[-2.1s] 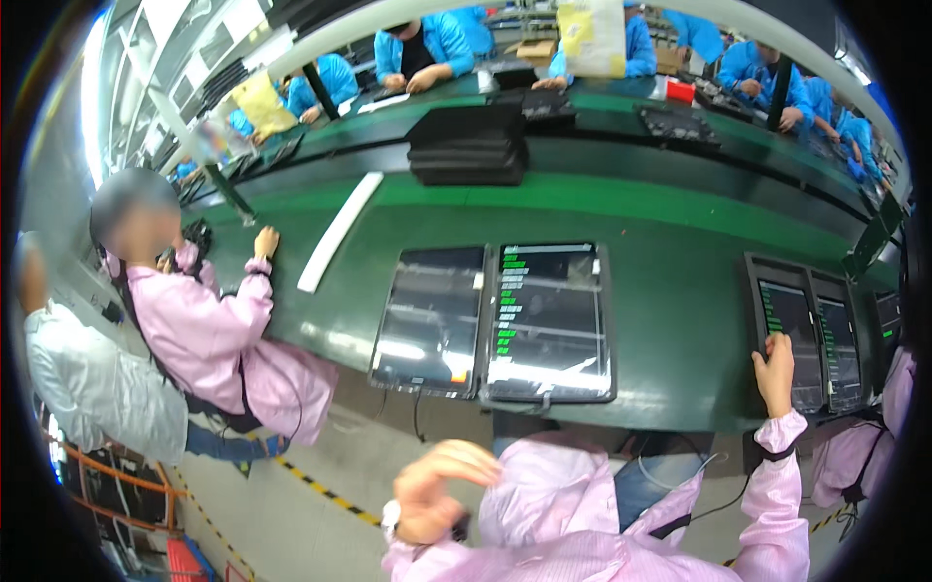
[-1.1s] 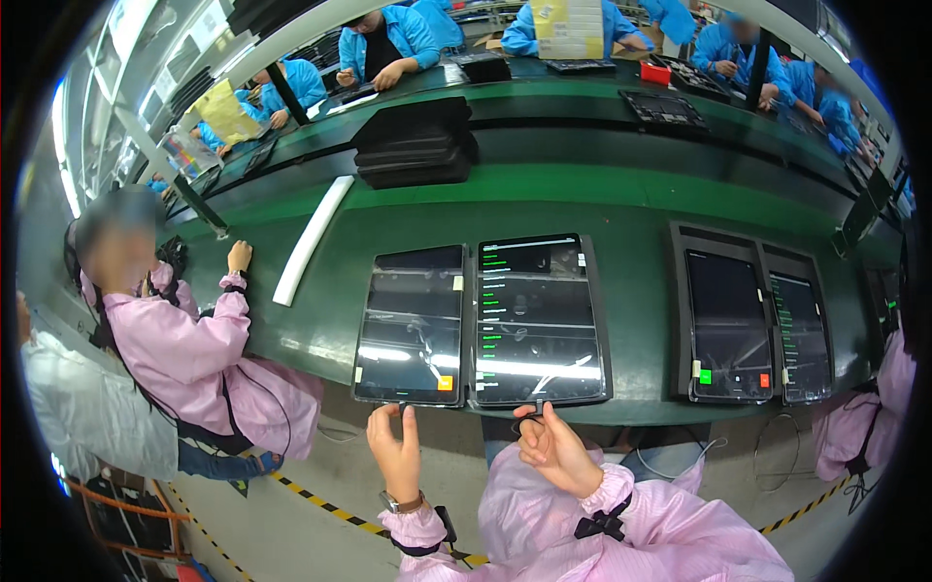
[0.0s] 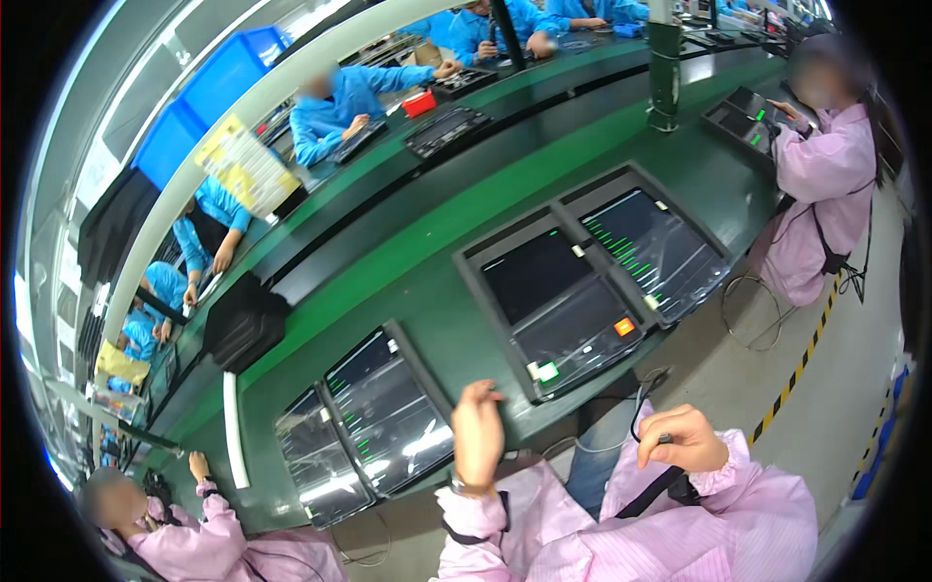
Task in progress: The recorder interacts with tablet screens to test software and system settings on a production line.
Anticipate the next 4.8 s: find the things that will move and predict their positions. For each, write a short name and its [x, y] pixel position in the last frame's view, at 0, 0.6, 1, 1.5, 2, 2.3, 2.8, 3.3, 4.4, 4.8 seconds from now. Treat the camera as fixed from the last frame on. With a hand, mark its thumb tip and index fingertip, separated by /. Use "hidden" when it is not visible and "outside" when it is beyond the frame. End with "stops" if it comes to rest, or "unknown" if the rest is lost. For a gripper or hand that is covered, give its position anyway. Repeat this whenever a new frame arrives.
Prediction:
dark foam tray holding two tablets: [357, 422] [218, 454] stops
dark foam tray holding two tablets: [594, 274] [594, 274] [594, 274] [594, 274] [535, 314] [527, 319] stops
short black USB adapter cable: hidden hidden [467, 412] [517, 440] [548, 477] [572, 504] [324, 406] [328, 437] stops
short black USB adapter cable: [639, 418] [694, 332] [714, 291] [721, 294] [669, 350] [605, 478] [328, 410] [345, 439] stops
white charging cable: [600, 442] [600, 442] [600, 442] [600, 442] [600, 442] [600, 442] [600, 442] hidden [647, 431] [664, 440]
left hand: [483, 399]/[488, 384] [396, 442]/[413, 442] [463, 323]/[471, 336] [495, 369]/[508, 373] [391, 464]/[420, 463] [591, 489]/[603, 464] [343, 430]/[315, 408] [648, 393]/[640, 380] [583, 481]/[585, 473] [595, 502]/[600, 488]
right hand: [643, 465]/[638, 466] [566, 423]/[563, 404] [719, 294]/[705, 279] [743, 234]/[733, 246] [704, 336]/[699, 334] [590, 488]/[582, 472] [656, 384]/[653, 396] [666, 371]/[663, 369] [649, 447]/[627, 429] [700, 350]/[683, 362]

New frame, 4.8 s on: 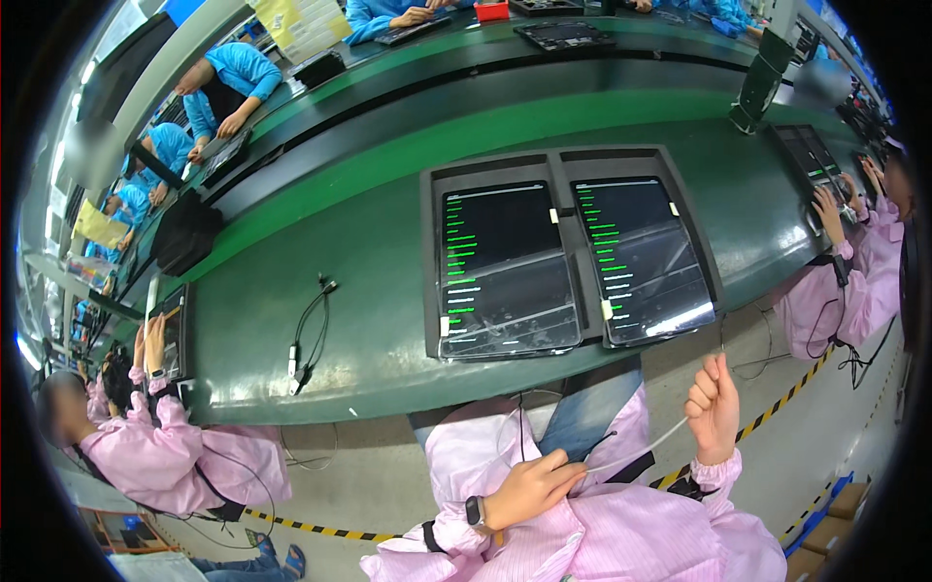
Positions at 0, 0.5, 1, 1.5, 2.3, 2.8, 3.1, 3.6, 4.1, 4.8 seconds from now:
dark foam tray holding two tablets: [575, 255] [575, 255] [575, 255] [575, 255] [532, 291] stops
white charging cable: [663, 436] [730, 347] [704, 347] [626, 416] [609, 407] [653, 398] stops
black charging cable: [521, 425] [466, 400] hidden hidden hidden [645, 427] [631, 375] [531, 437] [481, 420] [475, 412]
left hand: [576, 479]/[586, 466] [385, 279]/[388, 266] [361, 410]/[356, 390] [552, 277]/[552, 238] [560, 220]/[539, 213] [619, 497]/[619, 482] [571, 501]/[580, 485] [445, 387]/[460, 358] [432, 246]/[424, 232] [442, 263]/[421, 233]
right hand: [728, 359]/[711, 365] [791, 299]/[779, 284] [775, 330]/[762, 323] [672, 392]/[662, 415] [639, 378]/[636, 410] [644, 448]/[593, 410] [652, 366]/[618, 395] [531, 443]/[538, 469] [483, 417]/[489, 446] [484, 407]/[496, 436]

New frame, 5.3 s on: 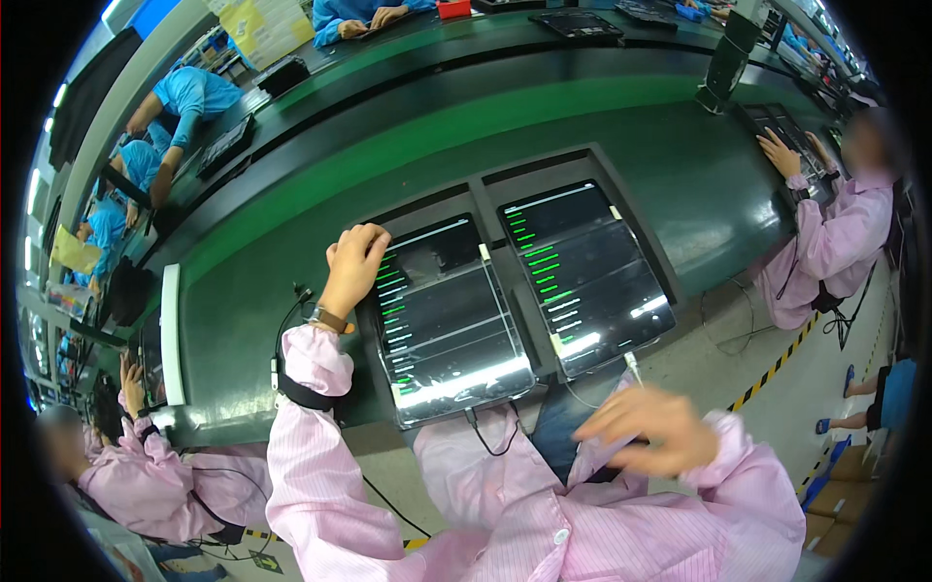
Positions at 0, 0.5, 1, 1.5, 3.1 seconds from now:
left hand: [385, 243]/[386, 237] [427, 402]/[373, 346] [417, 368]/[388, 324] [390, 358]/[360, 315] unknown
right hand: [612, 456]/[605, 444] [681, 247]/[687, 214] [649, 256]/[651, 234] [612, 294]/[613, 271] [641, 130]/[643, 144]

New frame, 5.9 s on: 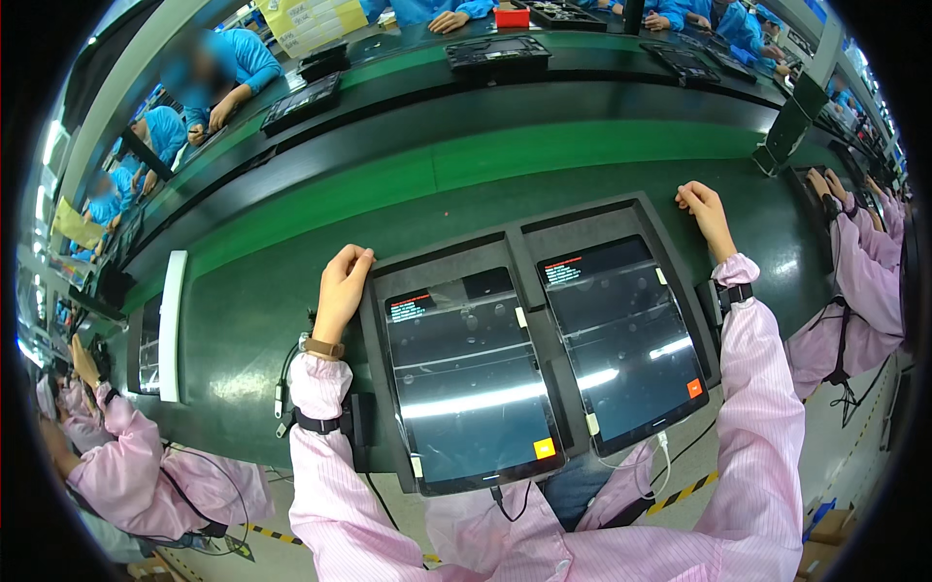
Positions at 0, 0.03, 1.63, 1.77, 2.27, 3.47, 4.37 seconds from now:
white charging cable: [666, 474] [666, 474] [666, 474] [666, 474] [666, 474] [666, 474] [643, 471]
right hand: [681, 187]/[679, 201] [681, 187]/[679, 201] [681, 187]/[679, 201] [680, 187]/[680, 201] [681, 188]/[680, 202] [679, 189]/[679, 201] [662, 446]/[685, 447]

